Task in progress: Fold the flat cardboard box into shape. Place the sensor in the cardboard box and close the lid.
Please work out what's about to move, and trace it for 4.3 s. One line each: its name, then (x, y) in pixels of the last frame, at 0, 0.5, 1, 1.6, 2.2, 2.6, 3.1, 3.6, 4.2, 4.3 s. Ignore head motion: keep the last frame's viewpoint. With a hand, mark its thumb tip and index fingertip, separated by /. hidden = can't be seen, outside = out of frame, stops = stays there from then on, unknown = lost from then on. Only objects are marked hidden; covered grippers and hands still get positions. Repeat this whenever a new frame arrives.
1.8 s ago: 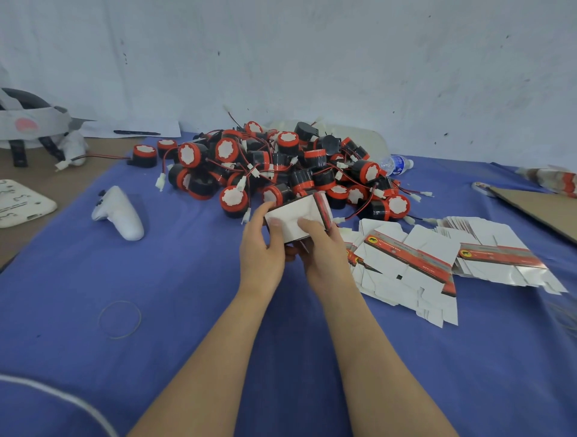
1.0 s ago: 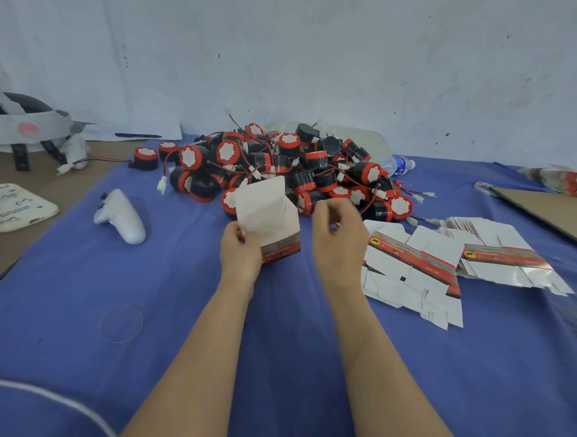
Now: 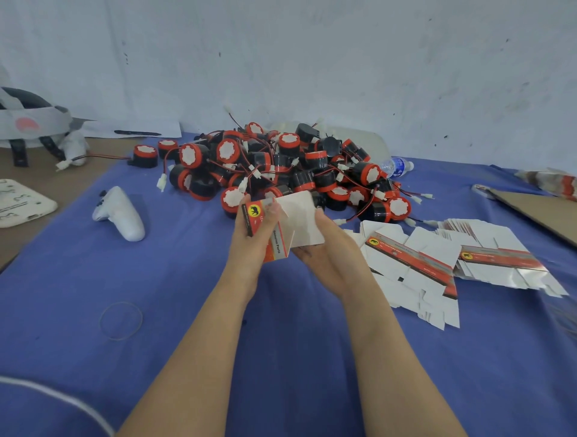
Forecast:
small red and white cardboard box: (278, 226) (282, 225) (273, 225) (287, 242) (234, 216) (208, 206) (242, 217) (285, 243) (278, 243) (278, 244)
red and black wired sensor: (278, 192) (278, 192) (278, 192) (278, 192) (278, 192) (255, 205) (295, 265) (283, 225) (276, 225) (274, 224)
left hand: (276, 203)/(263, 192) (244, 192)/(285, 199) (255, 197)/(247, 187) (242, 226)/(237, 219) (199, 219)/(210, 217) (180, 220)/(180, 217) (211, 215)/(214, 212) (255, 227)/(259, 234) (249, 216)/(259, 235) (247, 216)/(258, 234)
right hand: (308, 213)/(297, 209) (328, 197)/(299, 221) (313, 208)/(299, 225) (320, 230)/(324, 218) (306, 216)/(308, 207) (276, 207)/(277, 220) (273, 276)/(289, 254) (265, 227)/(290, 220) (262, 228)/(283, 216) (260, 222)/(282, 222)

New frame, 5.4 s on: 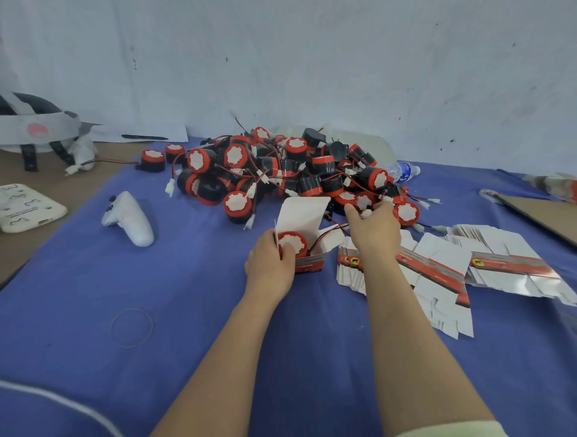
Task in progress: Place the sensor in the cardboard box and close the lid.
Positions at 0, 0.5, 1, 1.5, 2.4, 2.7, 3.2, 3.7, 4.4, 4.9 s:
right hand: (350, 205)/(372, 208) (324, 200)/(315, 208) (352, 204)/(359, 203) (332, 215)/(334, 213) (314, 227)/(316, 230) (295, 230)/(300, 242) (309, 216)/(308, 221) (327, 225)/(322, 216) (301, 226)/(309, 234) (310, 234)/(308, 231)

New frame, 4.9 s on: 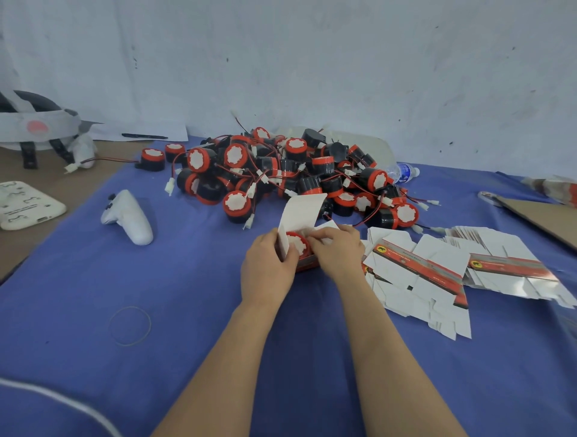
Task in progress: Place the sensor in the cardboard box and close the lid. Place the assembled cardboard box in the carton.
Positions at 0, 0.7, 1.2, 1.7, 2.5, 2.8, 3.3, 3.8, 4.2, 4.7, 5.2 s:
small red and white cardboard box: (300, 248) (286, 245) (291, 252) (301, 249) (295, 245) (341, 211) hidden hidden hidden hidden hidden
red and black wired sensor: (297, 244) (281, 240) hidden hidden hidden hidden hidden hidden hidden hidden hidden
small red and white cardboard box: (420, 270) (420, 270) (420, 270) (420, 270) (420, 270) (420, 270) (420, 270) (420, 270) (420, 261) (357, 185) (291, 221)
left hand: (290, 240)/(287, 233) (267, 238)/(265, 218) (267, 241)/(285, 230) (289, 239)/(290, 225) (282, 240)/(277, 223) (325, 204)/(313, 177) unknown
right hand: (309, 235)/(307, 232) (298, 227)/(292, 235) (300, 245)/(285, 231) (309, 239)/(305, 225) (315, 243)/(317, 223) (363, 209)/(368, 184) unknown

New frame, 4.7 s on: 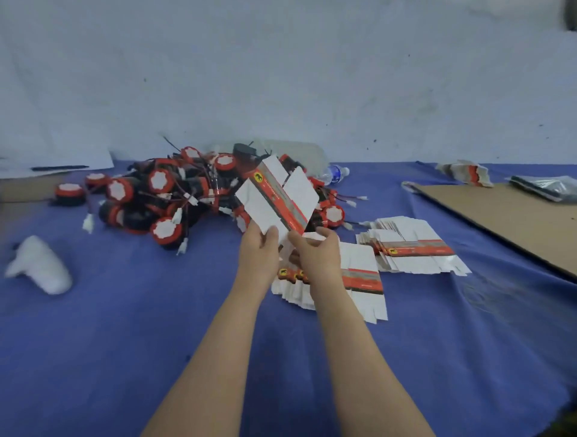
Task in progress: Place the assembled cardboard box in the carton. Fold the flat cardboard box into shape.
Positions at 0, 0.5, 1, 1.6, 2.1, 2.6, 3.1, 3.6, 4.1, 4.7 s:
small red and white cardboard box: (278, 198) (219, 242) (223, 254) (229, 250) (233, 254) (242, 249) (223, 254) (236, 258) (230, 257) (240, 263)
left hand: (269, 226)/(275, 216) (188, 246)/(191, 229) (198, 251)/(200, 235) (210, 246)/(195, 228) (209, 246)/(195, 226) (223, 255)/(219, 231) (198, 253)/(192, 231) (209, 256)/(209, 236) (206, 253)/(208, 236) (224, 256)/(221, 240)
right hand: (289, 228)/(302, 225) (210, 259)/(221, 224) (245, 245)/(241, 227) (256, 242)/(251, 226) (258, 247)/(253, 233) (268, 239)/(251, 239) (252, 241)/(230, 249) (255, 258)/(260, 248) (240, 260)/(251, 242) (247, 259)/(245, 252)

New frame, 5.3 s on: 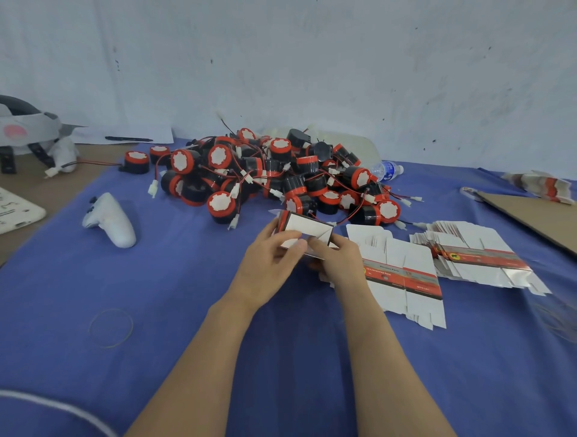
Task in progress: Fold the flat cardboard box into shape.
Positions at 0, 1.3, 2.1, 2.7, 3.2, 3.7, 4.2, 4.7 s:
small red and white cardboard box: (305, 234) (281, 225) (286, 234) (287, 245) (276, 229) (282, 224) (275, 225) (270, 220)
left hand: (310, 237)/(312, 241) (256, 210)/(277, 221) (265, 218)/(272, 218) (271, 226)/(264, 216) (277, 218)/(281, 209) (273, 208)/(273, 201) (259, 212)/(279, 207) (258, 209)/(261, 196)
right hand: (312, 237)/(309, 235) (254, 252)/(279, 190) (298, 224)/(293, 223) (311, 213)/(310, 202) (297, 217)/(283, 206) (318, 214)/(304, 223) (308, 220)/(296, 226) (319, 207)/(296, 220)

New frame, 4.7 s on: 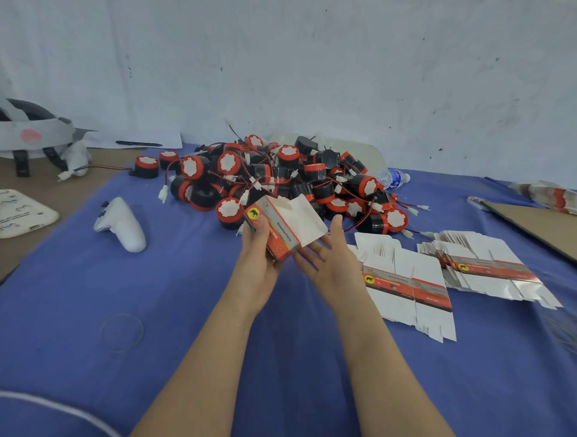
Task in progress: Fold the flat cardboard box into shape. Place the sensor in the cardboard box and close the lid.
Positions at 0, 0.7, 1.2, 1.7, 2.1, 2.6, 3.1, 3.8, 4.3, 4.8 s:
small red and white cardboard box: (279, 227) (292, 253) (255, 238) (252, 236) (283, 250) (288, 255) (301, 258) (295, 254) (302, 252) (298, 246)
red and black wired sensor: hidden hidden (304, 213) (308, 193) (284, 228) (281, 256) (293, 256) (287, 253) (295, 252) (291, 248)
left hand: (269, 217)/(271, 204) (261, 246)/(259, 233) (229, 235)/(233, 225) (226, 237)/(224, 228) (255, 229)/(264, 234) (288, 248)/(279, 248) (290, 247)/(282, 240) (283, 243)/(272, 237) (291, 243)/(281, 239) (287, 242)/(273, 231)
right hand: (328, 216)/(305, 227) (304, 239)/(319, 240) (307, 214)/(306, 216) (308, 190)/(327, 185) (290, 214)/(303, 213) (304, 244)/(303, 247) (363, 216)/(363, 226) (348, 215)/(355, 211) (360, 208)/(363, 216) (356, 214)/(344, 216)

